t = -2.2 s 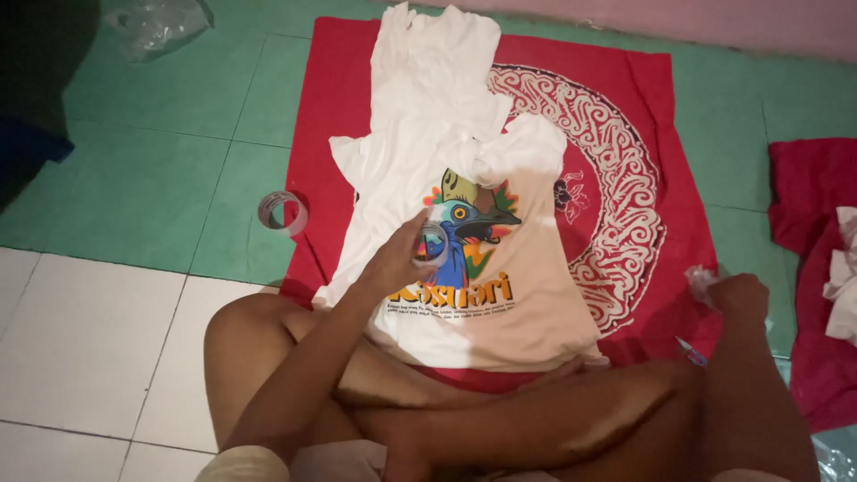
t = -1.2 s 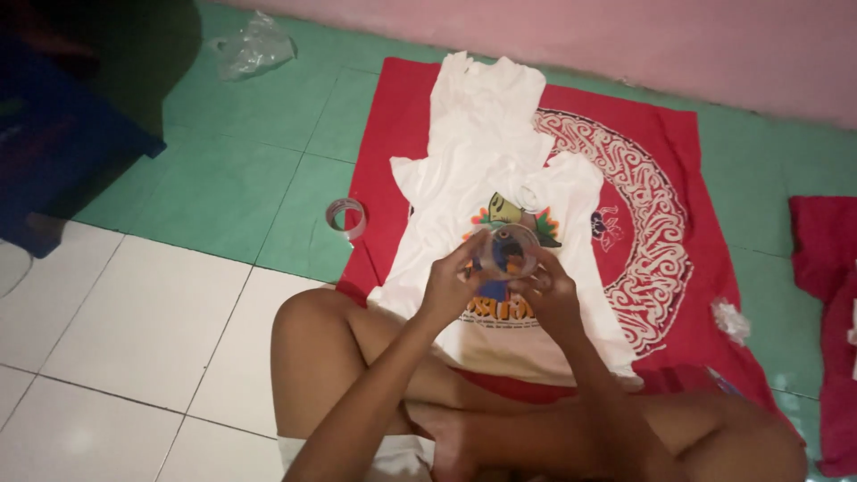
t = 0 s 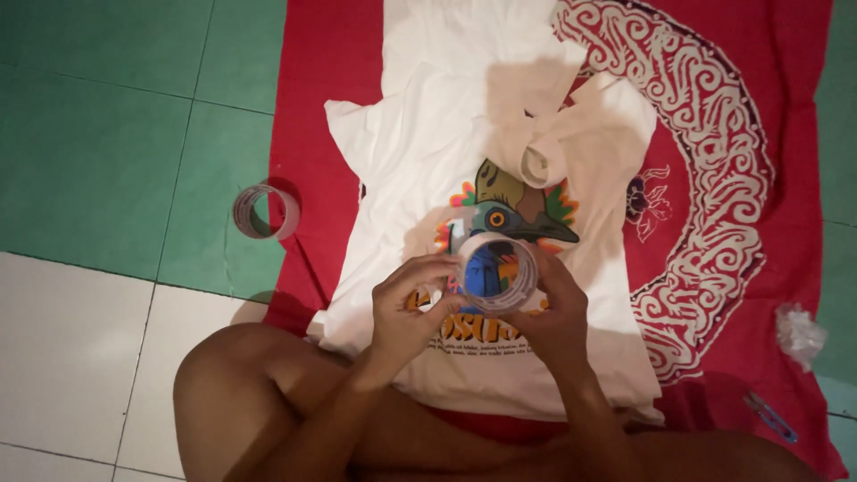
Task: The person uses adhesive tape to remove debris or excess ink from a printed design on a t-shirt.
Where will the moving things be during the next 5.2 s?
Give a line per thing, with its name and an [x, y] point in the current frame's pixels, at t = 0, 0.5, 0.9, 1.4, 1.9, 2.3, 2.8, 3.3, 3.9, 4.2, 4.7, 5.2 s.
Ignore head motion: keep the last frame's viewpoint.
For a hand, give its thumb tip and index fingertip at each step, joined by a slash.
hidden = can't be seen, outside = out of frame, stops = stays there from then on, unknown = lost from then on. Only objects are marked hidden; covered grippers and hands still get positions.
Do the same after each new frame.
roll of clear tape: [497, 273] [496, 278] [496, 281] [498, 283] [497, 280] [482, 274] [479, 282] [484, 277] [485, 281] [485, 281] [493, 274] [503, 284]
left hand: [473, 296]/[458, 271] [475, 302]/[456, 268] [476, 305]/[462, 301] [476, 310]/[463, 280] [472, 306]/[476, 241] [465, 280]/[464, 245] [459, 282]/[455, 251] [461, 278]/[455, 251] [465, 289]/[469, 255] [466, 289]/[468, 255] [471, 293]/[461, 260] [482, 305]/[484, 283]
right hand: [482, 302]/[522, 242] [484, 306]/[511, 252] [484, 312]/[509, 259] [490, 321]/[512, 260] [480, 323]/[509, 258] [472, 306]/[504, 250] [474, 315]/[496, 260] [477, 314]/[504, 254] [477, 319]/[506, 252] [478, 318]/[505, 253] [481, 314]/[514, 241] [477, 320]/[515, 248]

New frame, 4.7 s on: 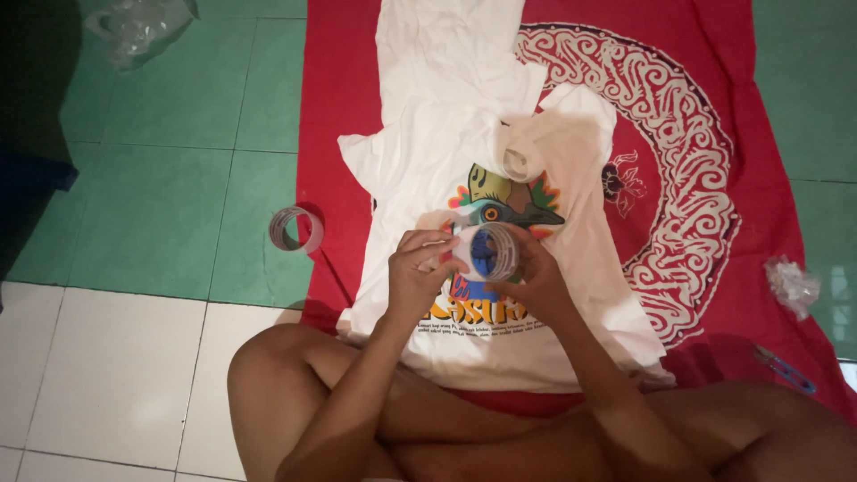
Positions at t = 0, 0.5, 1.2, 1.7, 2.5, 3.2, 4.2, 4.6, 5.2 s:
roll of clear tape: [487, 252] [494, 253] [494, 252] [490, 254] [491, 276] [483, 264] [479, 249] stops
left hand: [470, 268]/[458, 241] [478, 273]/[476, 251] [469, 265]/[474, 252] [470, 260]/[470, 250] [462, 286]/[471, 274] [455, 251]/[463, 259] [447, 240]/[462, 240] [474, 256]/[472, 241] [471, 256]/[475, 239]
right hand: [483, 290]/[503, 224] [477, 289]/[499, 223] [481, 285]/[509, 216] [481, 287]/[503, 222] [498, 292]/[482, 247] [509, 260]/[483, 238] [500, 265]/[494, 249] [491, 271]/[486, 246] [493, 271]/[494, 254]

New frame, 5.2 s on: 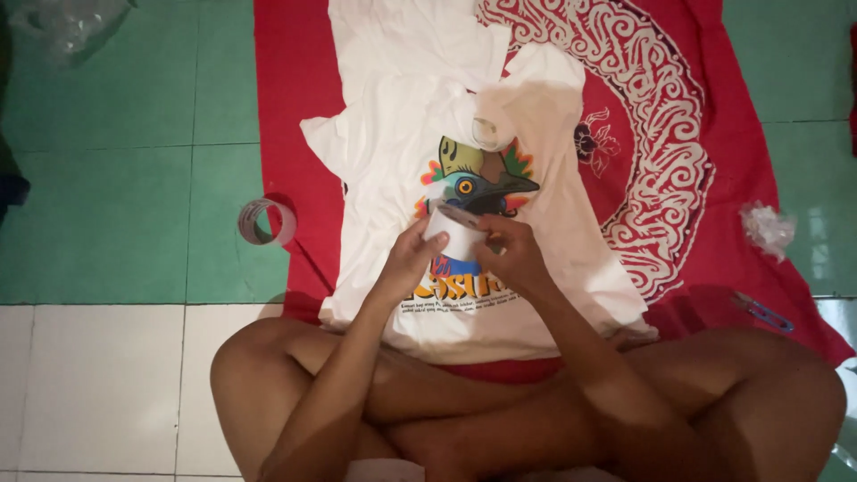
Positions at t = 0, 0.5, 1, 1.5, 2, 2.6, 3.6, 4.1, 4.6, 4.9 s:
left hand: [450, 233]/[453, 215] [415, 203]/[465, 210] [452, 231]/[457, 212] [453, 227]/[466, 215] [443, 221]/[447, 215] [430, 229]/[436, 219] [428, 222]/[449, 216] [412, 213]/[446, 197] [447, 233]/[447, 205] [449, 236]/[455, 201]
right hand: [475, 246]/[475, 229] [472, 251]/[471, 232] [477, 239]/[468, 216] [478, 245]/[472, 223] [470, 251]/[467, 224] [472, 255]/[470, 225] [474, 258]/[470, 226] [460, 244]/[480, 182] [454, 253]/[469, 186] [462, 258]/[470, 192]

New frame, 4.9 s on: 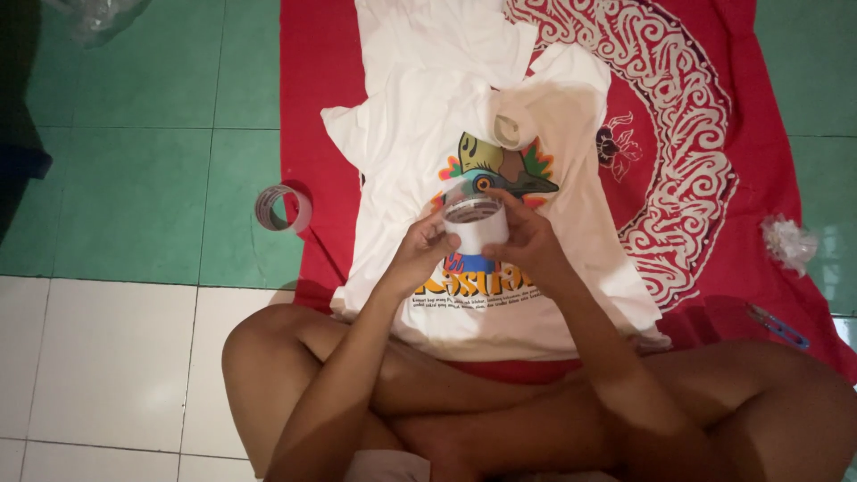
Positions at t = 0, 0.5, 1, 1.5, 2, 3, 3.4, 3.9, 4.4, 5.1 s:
roll of clear tape: [475, 225] [475, 229] [476, 233] [480, 231] [486, 235] [488, 233] [491, 222] [594, 208] [664, 212] [660, 213]
roll of clear tape: [283, 208] [283, 208] [283, 208] [283, 208] [283, 208] [283, 208] [284, 212] [371, 219] [448, 275] [478, 242]
left hand: [465, 235]/[472, 200] [461, 236]/[472, 206] [461, 234]/[466, 220] [467, 237]/[469, 207] [469, 258]/[469, 216] [468, 255]/[469, 213] [322, 216]/[287, 193] [402, 232]/[332, 203] [471, 306]/[420, 235] [468, 261]/[449, 216]
right hand: [476, 257]/[487, 191] [499, 238]/[492, 198] [502, 239]/[496, 211] [489, 247]/[494, 197] [499, 239]/[497, 202] [499, 231]/[503, 186] [497, 238]/[512, 225] [552, 201]/[569, 202] [648, 197]/[696, 201] [483, 275]/[514, 219]

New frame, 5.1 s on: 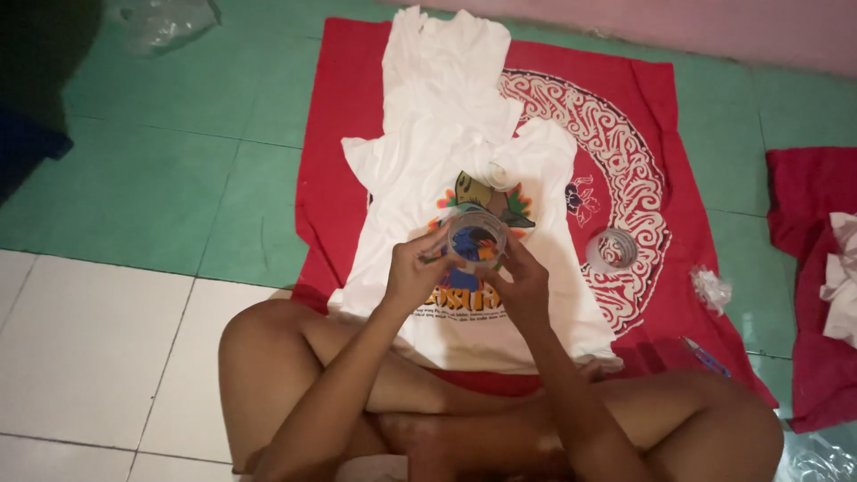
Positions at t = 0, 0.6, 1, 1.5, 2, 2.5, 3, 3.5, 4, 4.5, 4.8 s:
roll of clear tape: [475, 240] [477, 207] [480, 217] [476, 241] [464, 270] [464, 292] [460, 306] [457, 297] [461, 291] [467, 289] [470, 292]
left hand: [465, 257]/[453, 218] [465, 236]/[443, 205] [455, 236]/[451, 209] [451, 246]/[454, 217] [446, 255]/[451, 247] [429, 262]/[435, 264] [442, 276]/[442, 235] [436, 258]/[427, 250] [460, 270]/[466, 247] [470, 281]/[476, 256] [469, 281]/[475, 257]
right hand: [474, 274]/[503, 230] [486, 249]/[497, 211] [482, 254]/[489, 223] [480, 263]/[485, 234] [450, 288]/[482, 286] [459, 295]/[478, 272] [458, 289]/[482, 299] [456, 285]/[479, 300] [463, 280]/[482, 300] stops

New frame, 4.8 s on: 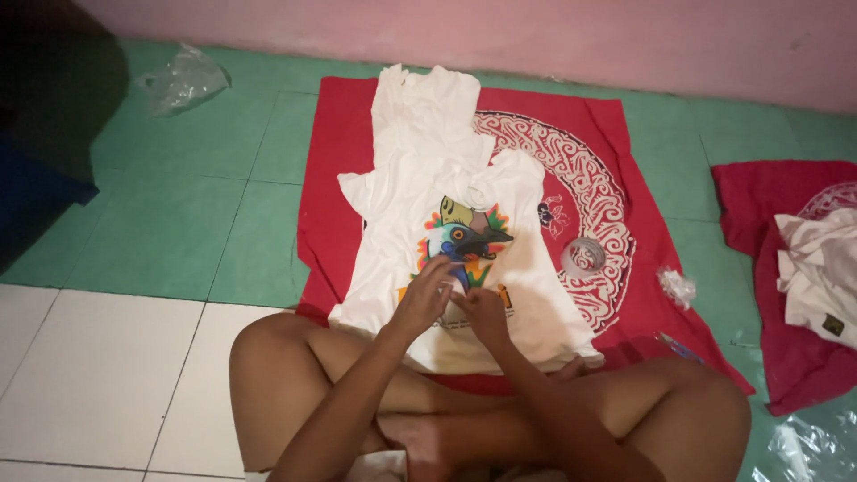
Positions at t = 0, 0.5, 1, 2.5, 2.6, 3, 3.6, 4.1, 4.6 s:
blue thread snips: [679, 348] [679, 348] hidden [546, 262] [517, 261] [486, 266] [487, 276] [486, 268] [472, 274]
left hand: [452, 286]/[456, 263] [459, 297]/[460, 262] [452, 275]/[449, 250] [454, 284]/[445, 245] [457, 283]/[448, 244] [460, 289]/[450, 244] [466, 297]/[454, 245] stops
right hand: [450, 288]/[470, 311] [482, 310]/[483, 283] [677, 359]/[683, 355] [555, 273]/[553, 263] [520, 261]/[518, 272] [486, 270]/[480, 266] [484, 281]/[482, 274] [479, 277]/[476, 272] [468, 280]/[468, 279]

